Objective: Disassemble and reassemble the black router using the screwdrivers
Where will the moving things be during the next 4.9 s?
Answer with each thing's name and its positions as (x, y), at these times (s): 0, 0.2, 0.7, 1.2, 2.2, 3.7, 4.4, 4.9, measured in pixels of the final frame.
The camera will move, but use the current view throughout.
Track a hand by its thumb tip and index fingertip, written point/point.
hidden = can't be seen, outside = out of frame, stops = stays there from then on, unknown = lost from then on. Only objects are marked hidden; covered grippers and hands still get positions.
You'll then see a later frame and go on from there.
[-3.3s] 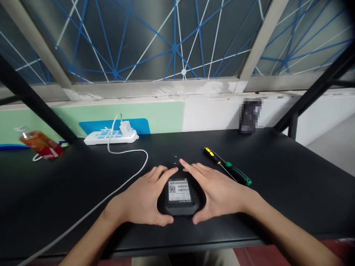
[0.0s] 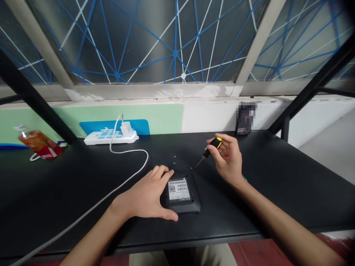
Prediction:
black router with white label: (181, 193) (181, 193) (181, 193) (181, 193) (180, 193) (181, 193) (178, 185) (178, 185)
yellow and black screwdriver: (208, 151) (207, 152) (212, 148) (206, 151) (206, 155) (197, 153) (207, 152) (203, 158)
small screw: (191, 168) (191, 168) (192, 169) (187, 175) hidden hidden hidden hidden
small screw: (174, 163) (174, 163) (174, 163) (174, 163) (174, 163) (174, 163) (190, 181) (189, 190)
left hand: (177, 220)/(176, 171) (177, 220)/(176, 171) (177, 222)/(175, 172) (178, 222)/(176, 172) (179, 223)/(177, 172) (179, 222)/(177, 172) (174, 206)/(171, 167) (175, 206)/(171, 167)
right hand: (210, 147)/(216, 136) (208, 147)/(214, 137) (216, 140)/(224, 135) (209, 142)/(213, 137) (209, 150)/(216, 140) (199, 154)/(209, 148) (212, 143)/(213, 138) (207, 148)/(207, 141)

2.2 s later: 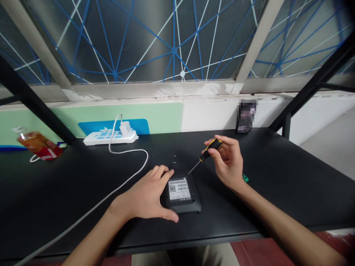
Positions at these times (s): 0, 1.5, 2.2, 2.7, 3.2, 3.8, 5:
black router with white label: (181, 193) (181, 193) (178, 185) stops
yellow and black screwdriver: (206, 154) (197, 152) (207, 151) (203, 157) (202, 158) (207, 154) (200, 148)
small screw: (174, 163) (174, 163) (190, 181) (189, 189) hidden hidden hidden
left hand: (180, 223)/(178, 171) (180, 222)/(177, 171) (175, 206)/(171, 167) (175, 206)/(171, 167) (175, 206)/(171, 167) (175, 205)/(173, 167) (177, 211)/(170, 166)
right hand: (210, 149)/(216, 139) (199, 153)/(209, 147) (212, 142)/(213, 136) (207, 147)/(207, 140) (205, 150)/(206, 142) (210, 146)/(212, 138) (207, 147)/(214, 141)

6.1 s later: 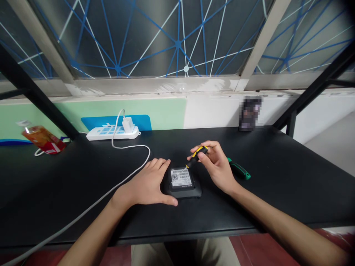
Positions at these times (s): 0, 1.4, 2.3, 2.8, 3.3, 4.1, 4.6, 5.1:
yellow and black screwdriver: (193, 160) (213, 151) (207, 159) (210, 146) stops
left hand: (178, 205)/(172, 162) (171, 179)/(170, 162) (173, 180)/(177, 163) (178, 204)/(179, 163) (179, 207)/(181, 166) stops
right hand: (200, 153)/(203, 147) (215, 137)/(214, 133) (200, 156)/(197, 149) (214, 137)/(217, 128) (214, 139)/(219, 129) (214, 144)/(217, 130) (214, 144)/(219, 127) (218, 143)/(221, 125)

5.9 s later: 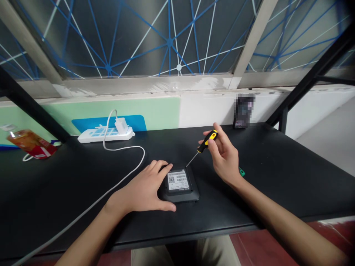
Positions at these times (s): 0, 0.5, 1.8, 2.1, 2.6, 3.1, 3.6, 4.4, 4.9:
yellow and black screwdriver: (203, 146) (203, 146) (205, 144) (209, 146) (201, 157) stops
right hand: (210, 141)/(214, 123) (213, 141)/(217, 121) (210, 138)/(217, 123) (210, 137)/(215, 126) (201, 149)/(203, 134) (206, 148)/(204, 136) (212, 144)/(203, 136) (208, 144)/(203, 130) (210, 145)/(202, 133)

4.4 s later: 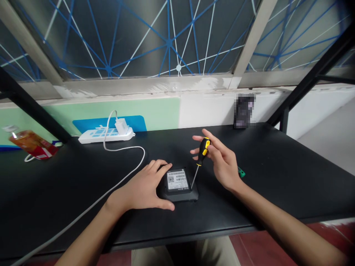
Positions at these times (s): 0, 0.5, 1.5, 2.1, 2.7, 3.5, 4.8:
yellow and black screwdriver: (201, 157) (201, 158) (203, 160) (202, 159) (188, 160) stops
right hand: (208, 145)/(203, 130) (209, 145)/(201, 134) (199, 149)/(201, 137) (201, 148)/(200, 136) (194, 154)/(196, 139) (200, 153)/(194, 139) (200, 152)/(196, 135)

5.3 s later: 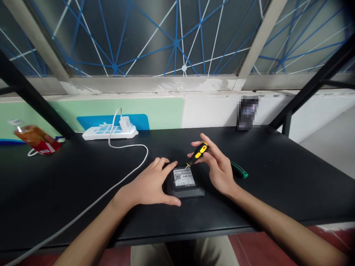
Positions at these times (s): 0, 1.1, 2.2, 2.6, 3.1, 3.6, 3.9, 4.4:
yellow and black screwdriver: (193, 158) (194, 159) (202, 155) (201, 155) (212, 145) stops
right hand: (204, 151)/(201, 134) (204, 152)/(200, 137) (196, 155)/(195, 147) (196, 155)/(195, 146) (213, 135)/(217, 126) (212, 139)/(223, 128) (213, 139)/(220, 130) (215, 136)/(221, 130)

